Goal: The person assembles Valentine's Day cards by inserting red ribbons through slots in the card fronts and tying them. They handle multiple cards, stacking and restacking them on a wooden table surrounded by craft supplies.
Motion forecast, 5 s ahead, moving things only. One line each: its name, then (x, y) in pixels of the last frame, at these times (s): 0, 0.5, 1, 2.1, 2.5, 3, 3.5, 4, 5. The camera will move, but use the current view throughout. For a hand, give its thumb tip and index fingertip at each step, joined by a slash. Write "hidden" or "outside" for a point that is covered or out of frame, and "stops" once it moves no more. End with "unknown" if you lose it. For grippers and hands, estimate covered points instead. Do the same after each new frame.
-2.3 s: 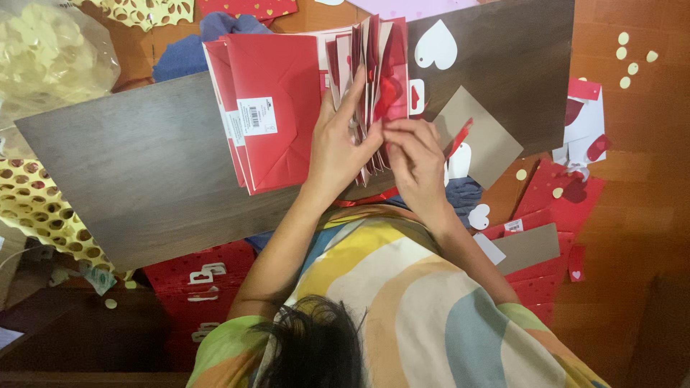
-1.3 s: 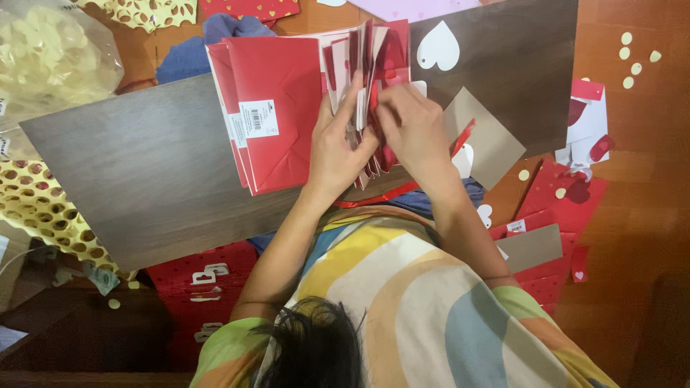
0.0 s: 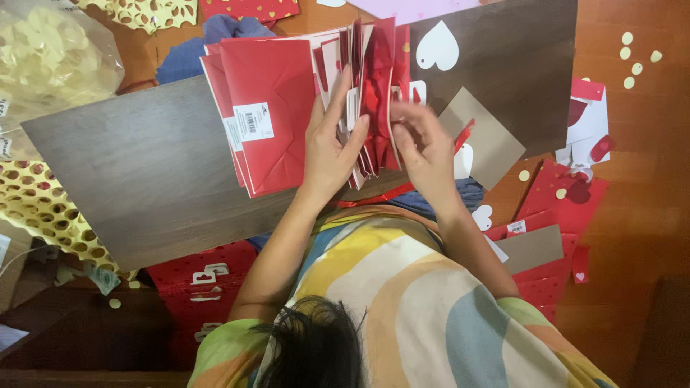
stack of folded red and pink gift bags: (313, 110) (310, 108) (311, 108) (309, 112) (303, 111) (297, 115) (304, 113) stops
left hand: (366, 120)/(344, 67) (365, 121)/(345, 68) (365, 119)/(346, 67) (354, 119)/(343, 68) (345, 121)/(328, 67) (336, 124)/(313, 70) (350, 127)/(331, 74) (364, 139)/(347, 74) (359, 133)/(337, 65)
right hand: (398, 125)/(392, 108) (386, 88)/(391, 71) (400, 55)/(403, 48) (407, 126)/(403, 110) (398, 126)/(402, 102) (386, 129)/(392, 105) (395, 121)/(396, 116) (389, 144)/(378, 125) (384, 168)/(407, 69)

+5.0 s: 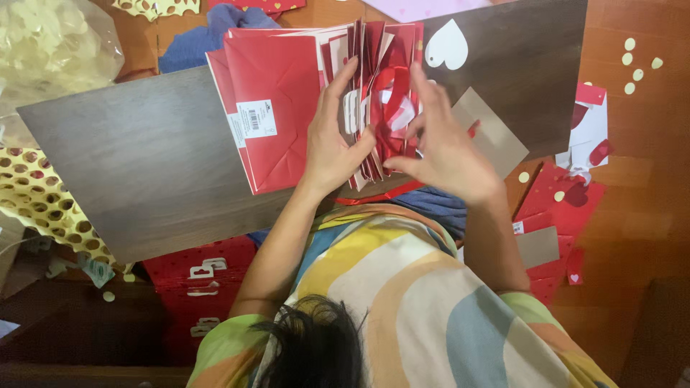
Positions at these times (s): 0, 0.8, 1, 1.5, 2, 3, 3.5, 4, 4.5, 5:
left hand: (366, 130)/(347, 61) (379, 141)/(368, 77) (380, 131)/(370, 70) (373, 132)/(360, 72) (373, 130)/(358, 73) (377, 128)/(364, 72) (382, 139)/(378, 65) (376, 127)/(362, 58) (394, 141)/(368, 62) (374, 136)/(360, 62)
right hand: (390, 166)/(418, 67) (378, 121)/(370, 110) (398, 120)/(386, 99) (430, 120)/(432, 101) (395, 137)/(388, 112) (404, 127)/(398, 102) (397, 144)/(383, 128) (428, 119)/(422, 103) (403, 127)/(392, 106) (403, 80)/(401, 75)

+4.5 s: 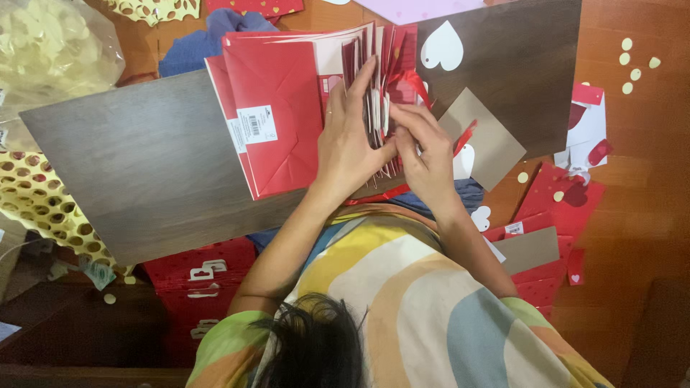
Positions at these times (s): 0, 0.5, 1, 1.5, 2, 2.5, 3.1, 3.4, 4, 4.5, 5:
left hand: (393, 142)/(365, 63) (373, 137)/(357, 64) (371, 134)/(349, 64) (375, 141)/(357, 72) (378, 147)/(361, 80) (385, 137)/(358, 71) (374, 133)/(359, 61) (361, 133)/(370, 73) (391, 135)/(380, 95) (374, 127)/(375, 95) (370, 127)/(378, 92)
right hand: (402, 128)/(391, 107) (401, 81)/(399, 76) (389, 125)/(392, 123) (401, 123)/(402, 116) (405, 119)/(404, 89) (395, 151)/(387, 125) (423, 126)/(412, 107) (429, 121)/(429, 86) (405, 129)/(398, 113) (406, 116)/(408, 97) (394, 72)/(398, 68)

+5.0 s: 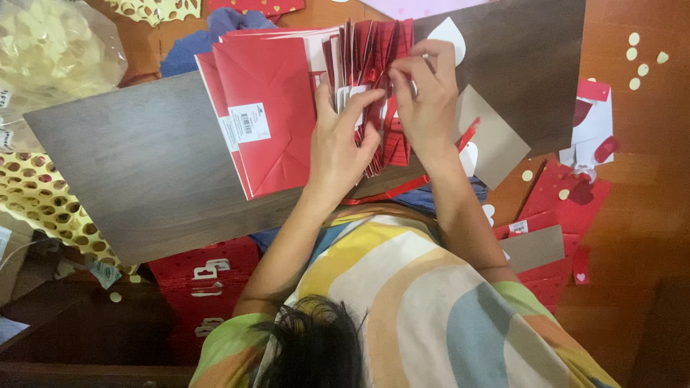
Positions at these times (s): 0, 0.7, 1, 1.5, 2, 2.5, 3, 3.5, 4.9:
stack of folded red and pink gift bags: (310, 108) (308, 108) (310, 108) (314, 107) (315, 109) (310, 106) (312, 104) (319, 110) (269, 95)
left hand: (368, 126)/(377, 90) (389, 139)/(374, 85) (369, 128)/(372, 80) (380, 125)/(385, 77) (385, 131)/(386, 79) (372, 128)/(377, 78) (364, 131)/(369, 83) (371, 150)/(380, 104) (330, 147)/(329, 107)
right hand: (393, 70)/(397, 66) (411, 135)/(399, 114) (429, 114)/(432, 84) (406, 137)/(417, 100) (394, 155)/(392, 119) (396, 147)/(393, 113) (383, 119)/(383, 109) (380, 148)/(365, 132) (530, 114)/(564, 85)

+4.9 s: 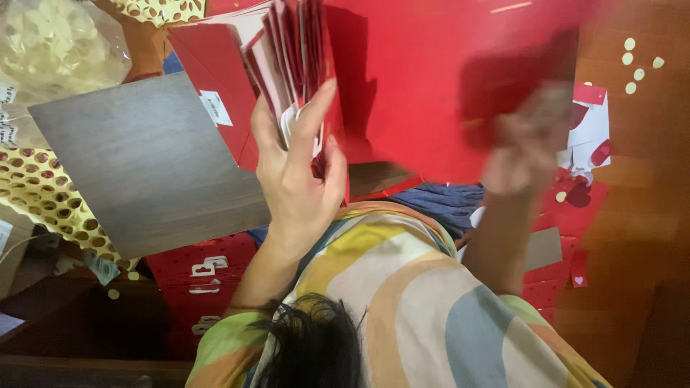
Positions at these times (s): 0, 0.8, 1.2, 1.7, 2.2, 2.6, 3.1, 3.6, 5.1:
stack of folded red and pink gift bags: (270, 86) (306, 99) (313, 101) (310, 101) (311, 103) (312, 103) (312, 104) (309, 104) (294, 103)
red gift bag with gold hearts and folded base: (474, 81) (494, 46) stops
left hand: (329, 139)/(328, 98) (366, 119)/(375, 72) (376, 119)/(374, 77) (377, 125)/(360, 85) (364, 118)/(351, 93) (367, 118)/(351, 95) (373, 119)/(357, 93) (382, 135)/(362, 89) (349, 123)/(340, 91)
right hand: (527, 109)/(560, 81) (444, 132)/(441, 98) (405, 134)/(407, 105) (369, 168)/(375, 134) (390, 109)/(396, 83) (389, 114)/(386, 110) (411, 96)/(414, 74) (383, 123)/(390, 86) (415, 104)/(407, 90)

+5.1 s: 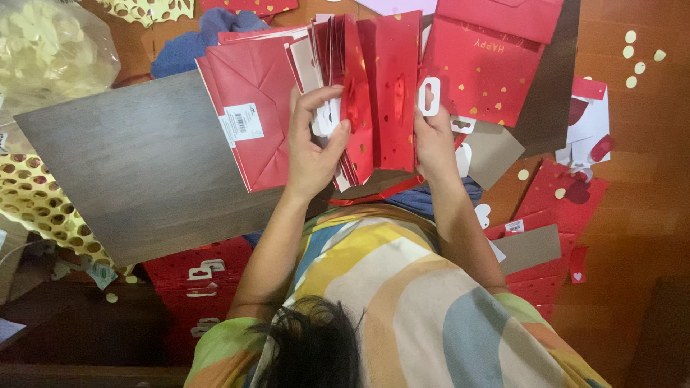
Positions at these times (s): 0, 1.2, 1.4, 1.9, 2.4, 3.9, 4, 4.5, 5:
stack of folded red and pink gift bags: (291, 105) (320, 98) (317, 101) (303, 102) stops
red gift bag with gold hearts and lettering: (397, 92) (513, 61) stops
left hand: (347, 125)/(337, 92) (374, 114)/(381, 72) (378, 121)/(385, 79) (358, 128)/(365, 85) (362, 111)/(361, 71) (390, 133)/(368, 87) (394, 143)/(368, 88) (382, 134)/(368, 80) (372, 134)/(360, 83)
right hand: (414, 104)/(405, 90) (473, 141)/(460, 135) (421, 149)/(421, 125) (397, 135)/(406, 121) (381, 129)/(388, 121) (419, 147)/(418, 110) (413, 152)/(398, 121) (435, 143)/(452, 104) (448, 138)/(454, 106)

